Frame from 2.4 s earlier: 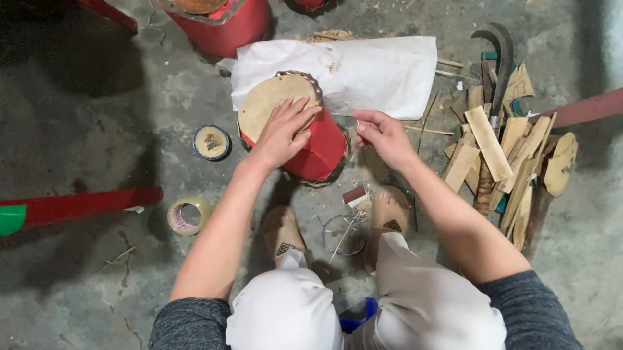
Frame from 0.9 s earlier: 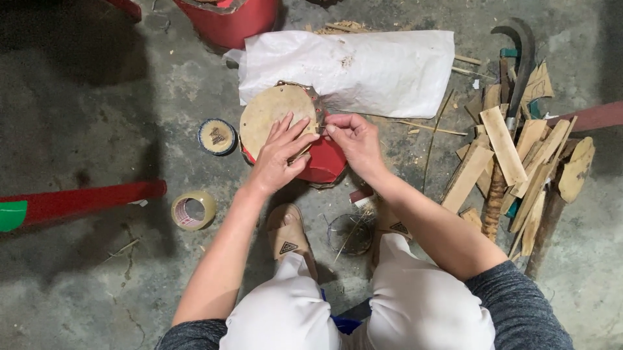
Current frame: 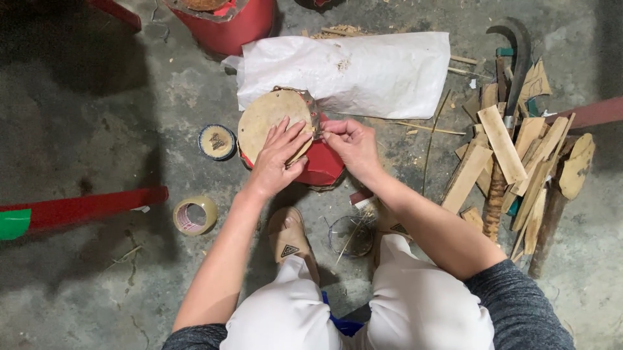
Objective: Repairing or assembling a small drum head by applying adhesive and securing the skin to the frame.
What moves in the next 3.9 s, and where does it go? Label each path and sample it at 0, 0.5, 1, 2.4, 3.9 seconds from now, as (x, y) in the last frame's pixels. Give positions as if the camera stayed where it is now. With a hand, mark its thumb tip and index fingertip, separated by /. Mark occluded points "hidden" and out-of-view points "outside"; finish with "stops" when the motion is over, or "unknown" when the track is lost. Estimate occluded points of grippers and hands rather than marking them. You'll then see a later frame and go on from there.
small metal nail: (320, 134) (320, 136) (317, 139) (332, 131) (332, 141)
left hand: (306, 160)/(311, 136) (309, 163)/(316, 137) (308, 162)/(315, 135) (313, 163)/(323, 143) (320, 167)/(333, 147)

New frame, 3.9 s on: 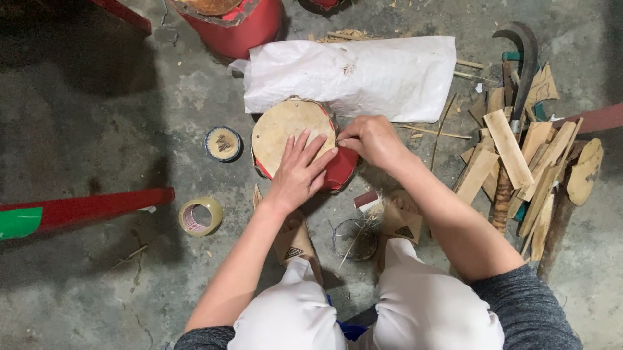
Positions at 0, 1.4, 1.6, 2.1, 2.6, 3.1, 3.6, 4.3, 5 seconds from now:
dark perforated hide ring: (320, 105) (310, 85) (340, 109) stops
left hand: (325, 169)/(338, 150) (347, 157)/(348, 140) (348, 154)/(348, 137) (347, 148)/(346, 143) (345, 152)/(345, 134) (344, 153)/(343, 134) (345, 153)/(344, 136) stops
right hand: (340, 145)/(338, 140) (355, 141)/(353, 139) (353, 142)/(352, 141) (344, 152)/(346, 151) (351, 146)/(354, 140) (353, 144)/(352, 137) (350, 144)/(349, 138) (348, 143)/(349, 137) (348, 133)/(347, 139)

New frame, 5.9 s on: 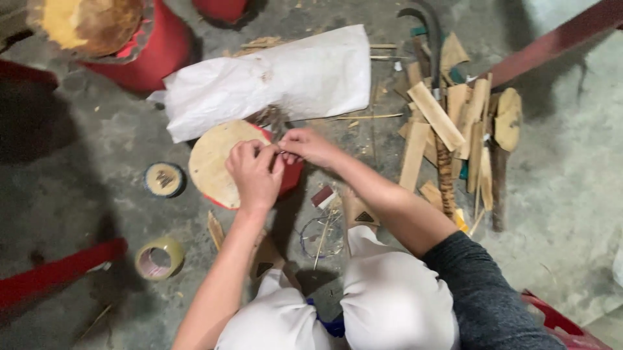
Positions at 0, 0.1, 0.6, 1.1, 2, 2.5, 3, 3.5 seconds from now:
small red drum with pale skin head: (240, 164) (242, 165) (248, 164) (250, 162) (255, 163) stops
long-handled sickle: (439, 107) (439, 107) (439, 107) (440, 103) (461, 142) (434, 160) stops
wooden-handled claw hammer: (499, 175) (499, 175) (499, 175) (499, 175) (499, 175) (499, 175) (490, 168) (524, 165)
right hand: (278, 144)/(279, 148) (280, 144)/(280, 148) (318, 144)/(314, 141) (436, 171)/(455, 162) (438, 202)/(448, 206) (459, 203)/(468, 209) (476, 194)/(495, 193) (482, 218)/(484, 234)

